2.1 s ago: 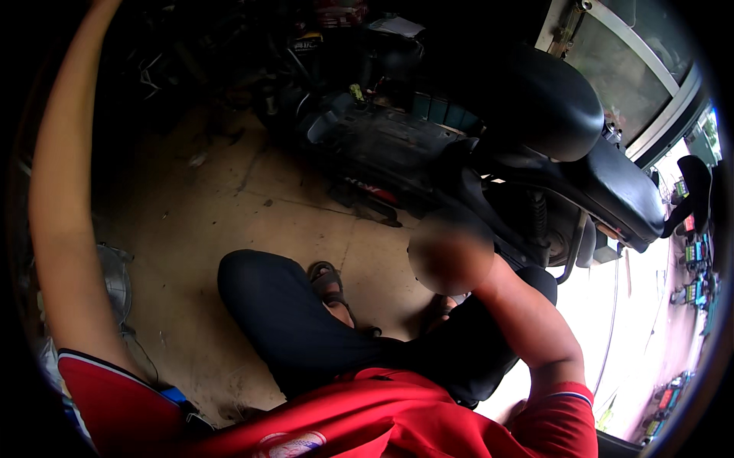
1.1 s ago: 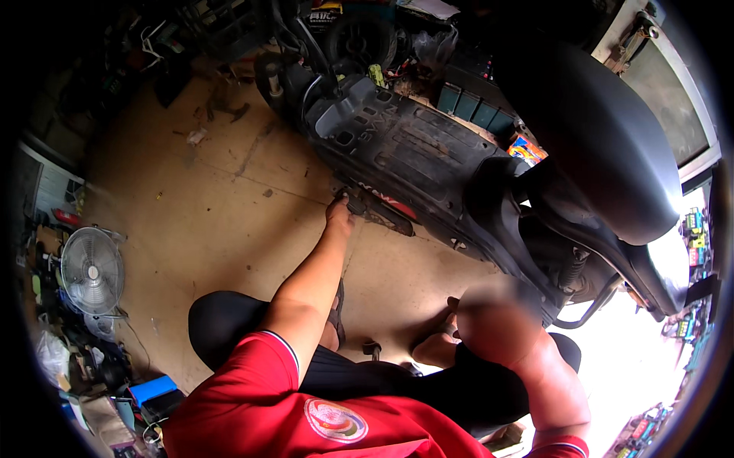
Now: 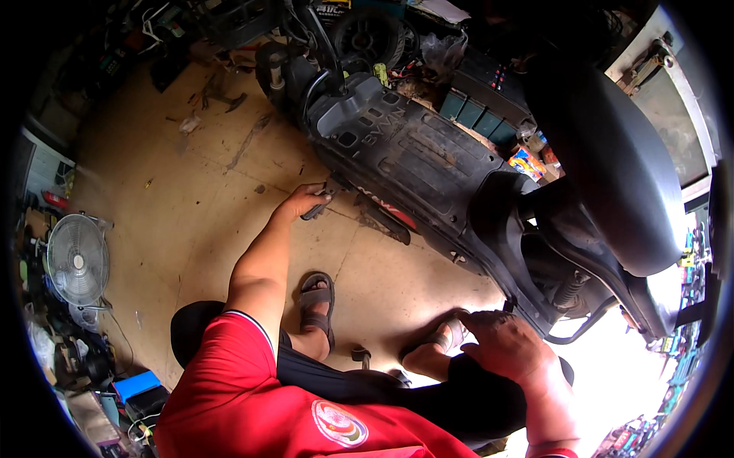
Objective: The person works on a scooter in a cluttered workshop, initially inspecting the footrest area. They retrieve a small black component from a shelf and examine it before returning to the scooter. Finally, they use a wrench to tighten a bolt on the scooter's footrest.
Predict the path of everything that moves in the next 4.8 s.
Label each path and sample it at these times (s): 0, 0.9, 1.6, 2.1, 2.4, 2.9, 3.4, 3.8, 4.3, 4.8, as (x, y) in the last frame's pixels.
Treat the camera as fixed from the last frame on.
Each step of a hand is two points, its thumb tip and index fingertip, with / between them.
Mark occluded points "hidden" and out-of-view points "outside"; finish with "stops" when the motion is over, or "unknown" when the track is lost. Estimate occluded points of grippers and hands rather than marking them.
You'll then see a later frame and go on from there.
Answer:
scooter's folding ribbed foot peg: (314, 210) (342, 200) (345, 198) (316, 198) (315, 206) stops
left hand: (330, 198)/(332, 194) (347, 193)/(345, 189) (351, 207)/(332, 186) (334, 201)/(330, 183) (369, 207)/(357, 191) (375, 201)/(360, 186) (374, 206)/(360, 189) (376, 207)/(369, 193) (362, 200)/(361, 193) (261, 209)/(262, 188)
right hand: (469, 346)/(467, 320) (454, 343)/(453, 312) (455, 334)/(457, 298) (461, 335)/(466, 302) (448, 340)/(451, 307) (448, 333)/(451, 302) (449, 334)/(452, 303) (440, 333)/(442, 298) (404, 298)/(407, 260) (434, 265)/(446, 233)

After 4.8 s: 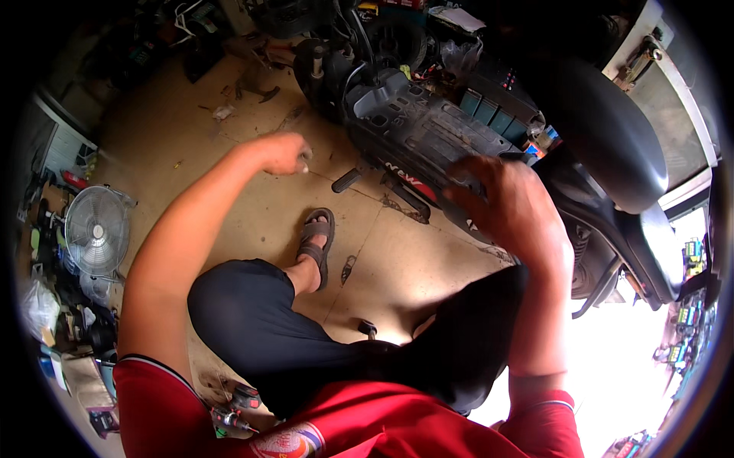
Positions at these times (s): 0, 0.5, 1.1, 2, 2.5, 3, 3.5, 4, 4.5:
scooter's folding ribbed foot peg: (346, 181) (354, 185) (349, 185) (373, 189) hidden hidden hidden hidden hidden
left hand: (304, 171)/(304, 156) (359, 203)/(348, 188) (341, 198)/(339, 199) (372, 197)/(373, 204) (387, 211)/(386, 217) (393, 222)/(392, 225) (405, 270)/(403, 269) (350, 357)/(357, 348) (323, 401)/(338, 393)
right hand: (457, 191)/(465, 172) (484, 236)/(483, 208) (395, 305)/(429, 281) (299, 357)/(317, 380) (300, 342)/(323, 374) (213, 410)/(233, 420) (189, 452)/(193, 454) outside outside

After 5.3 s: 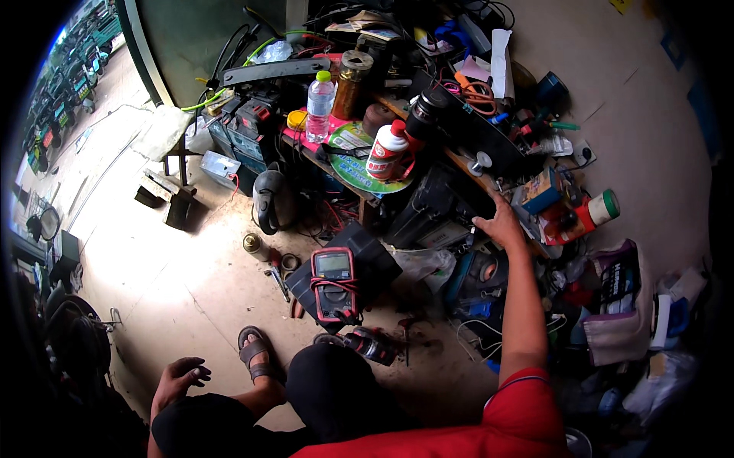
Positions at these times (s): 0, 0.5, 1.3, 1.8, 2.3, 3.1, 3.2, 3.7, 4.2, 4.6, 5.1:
white spray can with red cap: (388, 151) (388, 151) (358, 130) (345, 126) stops
black and red thermos flask: (425, 114) (425, 114) (425, 114) (422, 114) (390, 110) (383, 108) stops
black ribbed footrest peg: hidden hidden hidden hidden hidden hidden hidden hidden hidden (238, 257) (202, 287)
left hand: (200, 371)/(202, 363) (206, 366)/(208, 354) (212, 356)/(215, 348) (210, 360)/(212, 352) (208, 358)/(210, 351) (209, 359)/(213, 353) (210, 361)/(214, 355) (213, 362)/(216, 356) (209, 349)/(210, 339) (246, 276)/(232, 228) (204, 275)/(215, 255)
right hand: (476, 220)/(493, 188) (438, 160)/(460, 139) (342, 145)/(365, 148) (400, 131)/(442, 133) (373, 133)/(390, 131) (409, 153)/(413, 151) (414, 151)/(416, 151) (418, 149)/(420, 147) (410, 147)/(407, 147) (241, 255)/(234, 243) (427, 160)/(429, 157)

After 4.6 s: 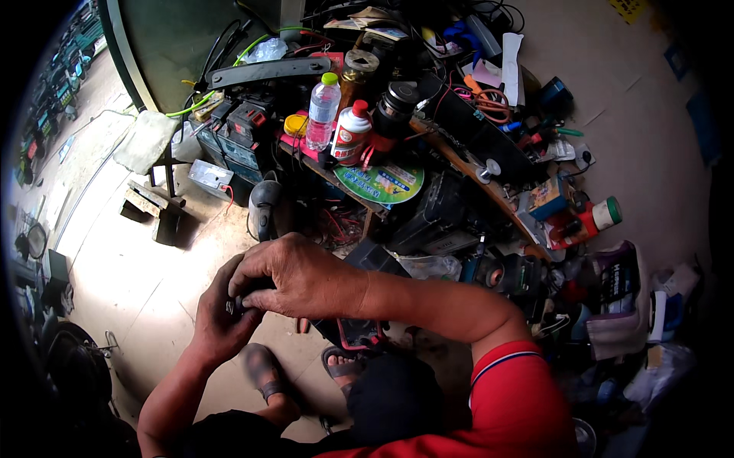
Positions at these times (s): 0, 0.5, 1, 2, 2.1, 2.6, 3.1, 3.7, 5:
black ribbed footrest peg: (250, 293) (208, 323) (206, 325) (215, 333) (213, 338) (184, 403) outside hidden hidden
black footrest peg with flared metal bracket: hidden hidden hidden (430, 129) (423, 130) (296, 359) outside hidden hidden
left hand: (259, 311)/(237, 258) (210, 311)/(217, 284) (174, 288)/(218, 279) (193, 303)/(225, 292) (192, 309)/(219, 298) (155, 365)/(174, 357) outside unknown
right hand: (257, 295)/(246, 280) (428, 165)/(429, 161) (435, 155)/(436, 149) (435, 149)/(435, 143) (433, 151)/(436, 147) (304, 356)/(276, 330) outside unknown

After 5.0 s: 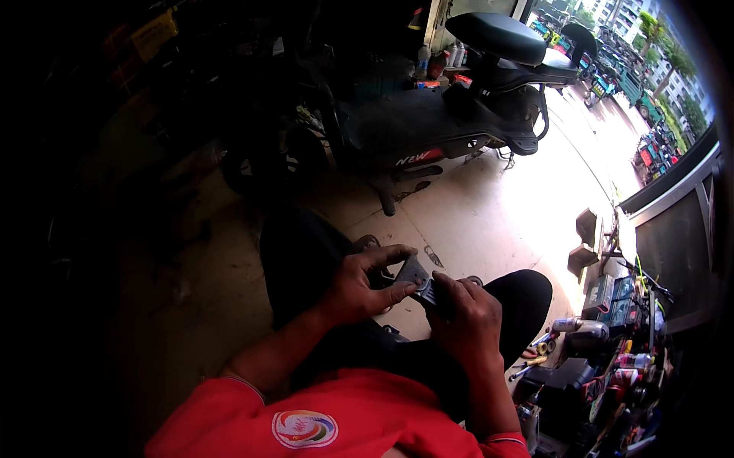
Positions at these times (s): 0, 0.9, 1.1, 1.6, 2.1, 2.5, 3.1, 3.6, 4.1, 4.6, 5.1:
black ribbed footrest peg: hidden (391, 299) (386, 299) (389, 278) (375, 257) (375, 257) (365, 235) (510, 244) (470, 283) stops
black footrest peg with flared metal bracket: (421, 283) (415, 290) (405, 298) (422, 279) (410, 258) (409, 257) (383, 228) (510, 253) (476, 290) (489, 297) (491, 300)
left hand: (414, 294)/(414, 256) (398, 255)/(403, 257) (398, 258)/(406, 271) (421, 272)/(416, 251) (416, 265)/(401, 235) (410, 267)/(401, 237) (342, 221)/(362, 208) (247, 182)/(242, 161) (221, 201)/(214, 189) (221, 199)/(215, 187) (216, 202)/(211, 194)
right hand: (436, 303)/(439, 276) (403, 306)/(417, 283) (387, 317)/(411, 286) (415, 302)/(423, 280) (403, 288)/(409, 272) (404, 287)/(418, 277) (398, 267)/(400, 241) (497, 254)/(505, 255) (467, 293)/(480, 290) (492, 294)/(485, 294) (484, 307)/(496, 299)

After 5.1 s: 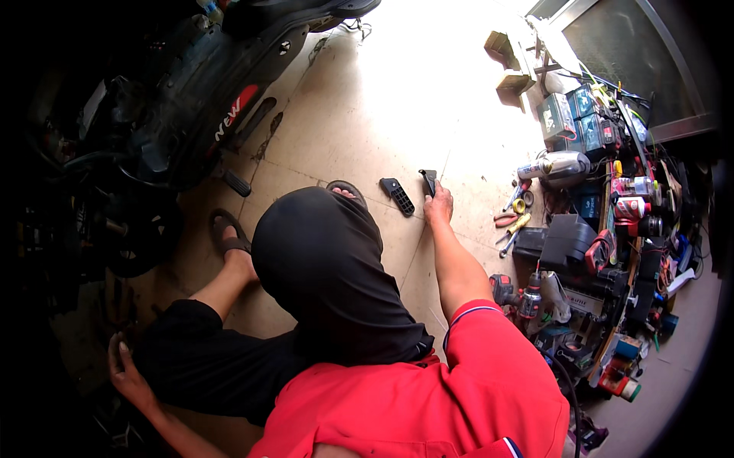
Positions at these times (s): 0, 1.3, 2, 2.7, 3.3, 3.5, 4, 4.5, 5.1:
black footrest peg with flared metal bracket: (431, 185) (177, 167) (210, 204) (187, 205) (191, 236) (200, 234) (208, 232) (205, 226) (194, 205)
left hand: (118, 343)/(114, 334) (174, 197)/(154, 158) (211, 232)/(211, 214) (195, 248)/(183, 198) (204, 288)/(160, 196) (211, 289)/(169, 196) (224, 287)/(176, 205) (223, 281)/(174, 203) (207, 235)/(200, 208)
right hand: (428, 198)/(437, 181) (206, 189)/(184, 151) (229, 188)/(217, 182) (215, 187)/(195, 182) (218, 203)/(188, 197) (224, 200)/(193, 194) (223, 190)/(208, 184) (223, 187)/(205, 182) (209, 177)/(205, 171)

